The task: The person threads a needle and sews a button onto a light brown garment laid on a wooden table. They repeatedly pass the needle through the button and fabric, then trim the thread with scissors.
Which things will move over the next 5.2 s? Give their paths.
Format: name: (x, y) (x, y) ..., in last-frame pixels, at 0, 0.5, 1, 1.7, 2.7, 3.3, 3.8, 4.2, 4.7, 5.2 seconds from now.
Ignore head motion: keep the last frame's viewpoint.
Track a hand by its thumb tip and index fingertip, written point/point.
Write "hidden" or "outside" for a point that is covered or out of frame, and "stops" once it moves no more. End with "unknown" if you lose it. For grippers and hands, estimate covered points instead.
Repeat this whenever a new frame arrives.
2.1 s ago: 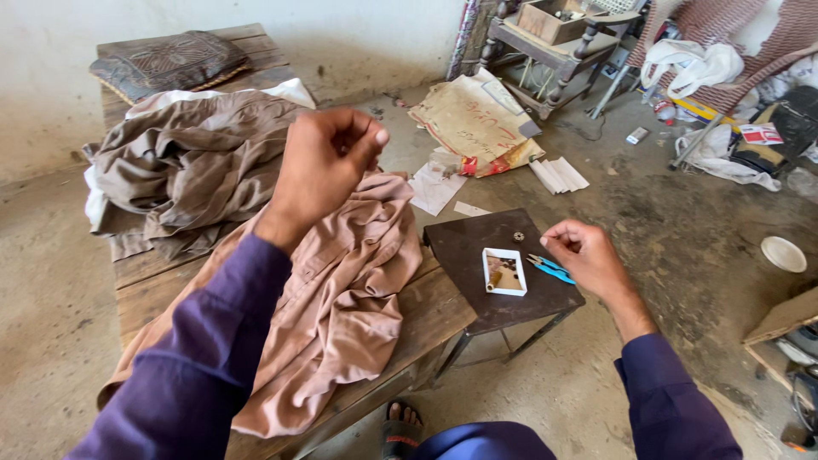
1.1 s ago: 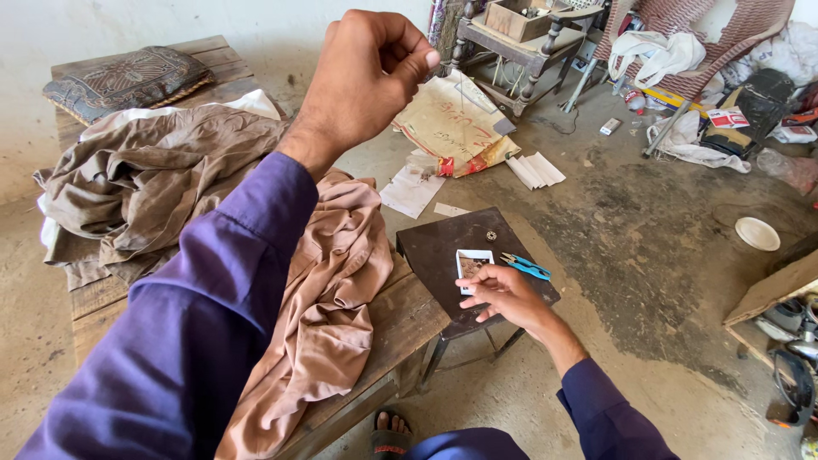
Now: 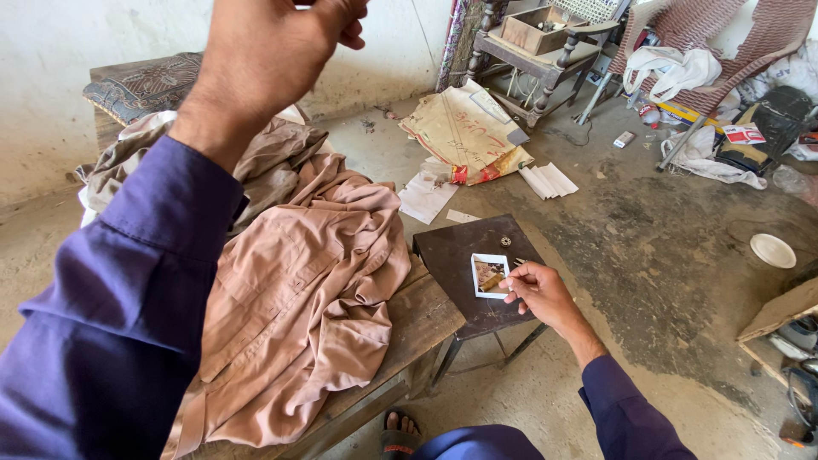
sewing needle: hidden hidden (90, 216) (37, 359) (117, 443) (181, 416) (251, 387) stops
length of thin thread: (428, 51) hidden hidden hidden hidden hidden (454, 297) (444, 305) (435, 304) (423, 309)
left hand: outside (265, 29)/(264, 47) (66, 222)/(82, 223) (7, 361)/(31, 367) (99, 447)/(103, 455) (259, 359)/(229, 352) (462, 302)/(444, 288) (436, 306)/(429, 306) (416, 305)/(412, 302) (390, 314)/(388, 320)
right hand: (512, 280)/(508, 283) (518, 269)/(516, 267) (483, 266)/(482, 263) (451, 294)/(453, 291) (451, 301)/(450, 297) (445, 302)/(448, 297) (454, 303)/(454, 298) (450, 309)/(449, 305) (454, 308)/(450, 302) (455, 306)/(450, 301)

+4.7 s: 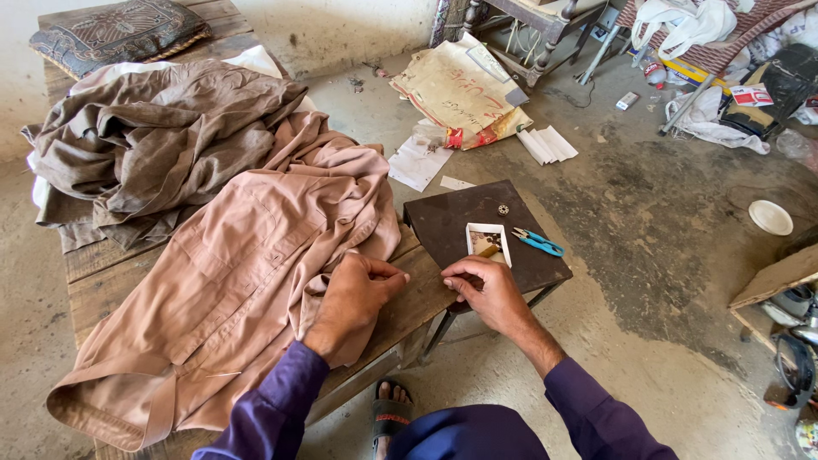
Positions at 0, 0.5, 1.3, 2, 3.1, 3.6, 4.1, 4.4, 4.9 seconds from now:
blue thread snips: (538, 241) (538, 241) (538, 241) (538, 241) (538, 241) (538, 241) (529, 238) (533, 236) (495, 293)
left hand: (405, 279)/(402, 276) (378, 290)/(376, 296) (320, 319)/(330, 342) (421, 284)/(417, 262) (409, 271)/(411, 277) (407, 267)/(411, 271) (409, 258)/(412, 265) stops
right hand: (447, 282)/(443, 276) (448, 280)/(442, 275) (451, 278)/(447, 273) (445, 275)/(439, 269) (443, 277)/(437, 269) (536, 235)/(532, 224) (526, 249)/(532, 228) (529, 244)/(541, 233) (504, 269)/(461, 290)

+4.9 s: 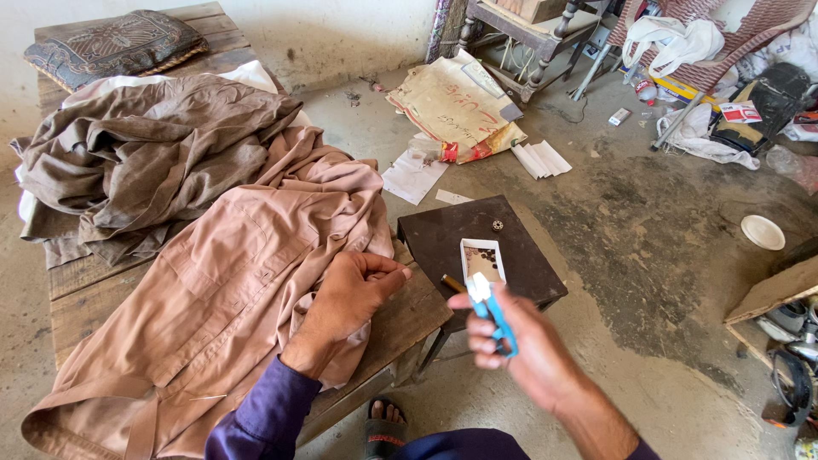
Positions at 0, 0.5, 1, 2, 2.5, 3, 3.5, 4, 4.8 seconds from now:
blue thread snips: (491, 313) (433, 323) (435, 321) (444, 317) (542, 258) (527, 267) (509, 280) stops
length of thin thread: hidden (413, 281) (415, 284) hidden hidden hidden hidden (315, 292) (319, 284)
left hand: (406, 277)/(405, 281) (407, 283)/(408, 288) (407, 286)/(409, 292) (408, 288)/(409, 291) (405, 287)/(408, 292) (390, 283)/(396, 293) (312, 292)/(325, 301) (312, 288)/(326, 297) (298, 283)/(314, 281)
right hand: (500, 288)/(456, 309) (442, 289)/(405, 314) (441, 288)/(408, 310) (449, 287)/(413, 309) (532, 257)/(549, 245) (512, 247)/(514, 237) (344, 258)/(336, 249) (315, 305)/(311, 284) (333, 288)/(331, 279)

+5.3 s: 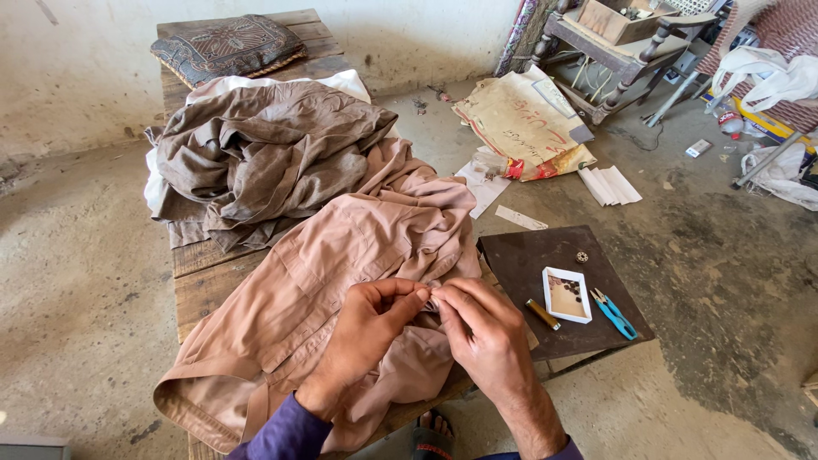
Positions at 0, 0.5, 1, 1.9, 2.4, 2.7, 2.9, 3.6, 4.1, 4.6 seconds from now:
left hand: (423, 295)/(434, 295) (414, 298)/(427, 299) (404, 282)/(419, 276) (408, 279)/(421, 273) (427, 296)/(436, 287) (422, 295)/(428, 294) (422, 294)/(427, 292) (421, 300)/(426, 297) (430, 309)/(432, 293) (428, 306)/(432, 297)

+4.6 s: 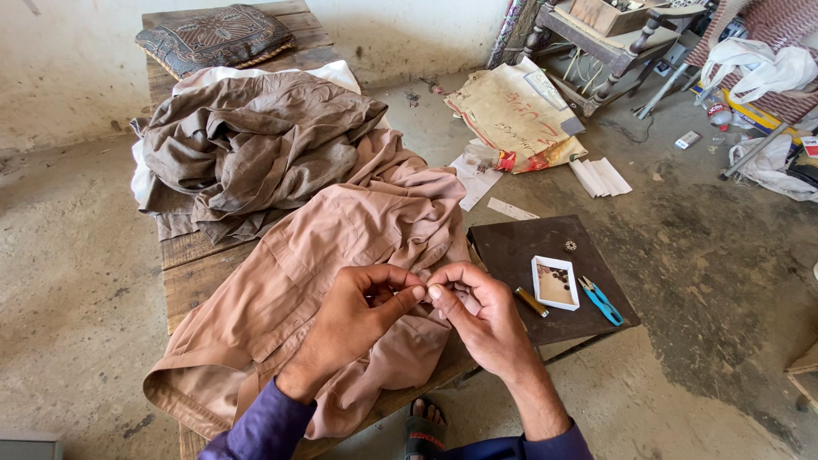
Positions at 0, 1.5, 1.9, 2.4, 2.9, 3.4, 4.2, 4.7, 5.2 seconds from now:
left hand: (417, 297)/(422, 289) (412, 272)/(425, 280) (417, 275)/(428, 276) (414, 278)/(427, 286) (415, 280)/(426, 291) (415, 283)/(425, 284) (412, 281)/(419, 278) (418, 286)/(423, 280) (417, 286)/(424, 278)

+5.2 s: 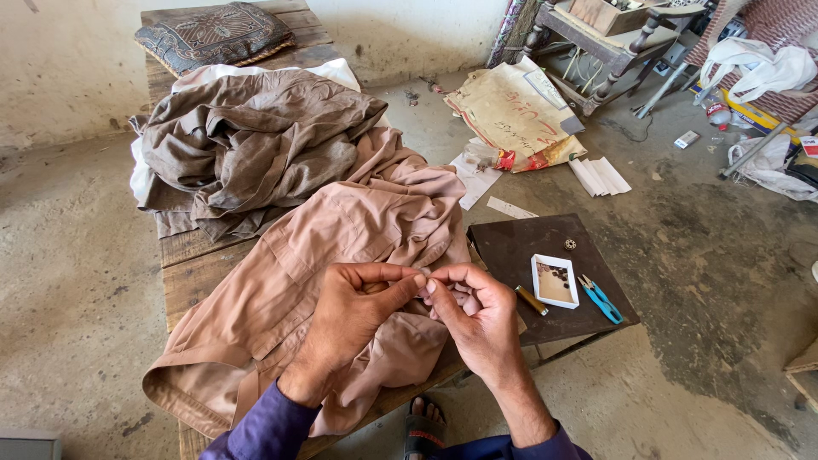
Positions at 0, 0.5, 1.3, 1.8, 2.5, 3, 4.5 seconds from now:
left hand: (417, 284)/(423, 275) (417, 285)/(418, 280) (412, 279)/(419, 277) (416, 291)/(424, 291) (411, 291)/(422, 295) (406, 291)/(418, 292) (412, 286)/(421, 287)
right hand: (431, 288)/(428, 280) (431, 288)/(427, 278) (431, 294)/(434, 263) (420, 306)/(417, 274) (425, 299)/(425, 288) (436, 294)/(434, 286) (451, 276)/(447, 272)

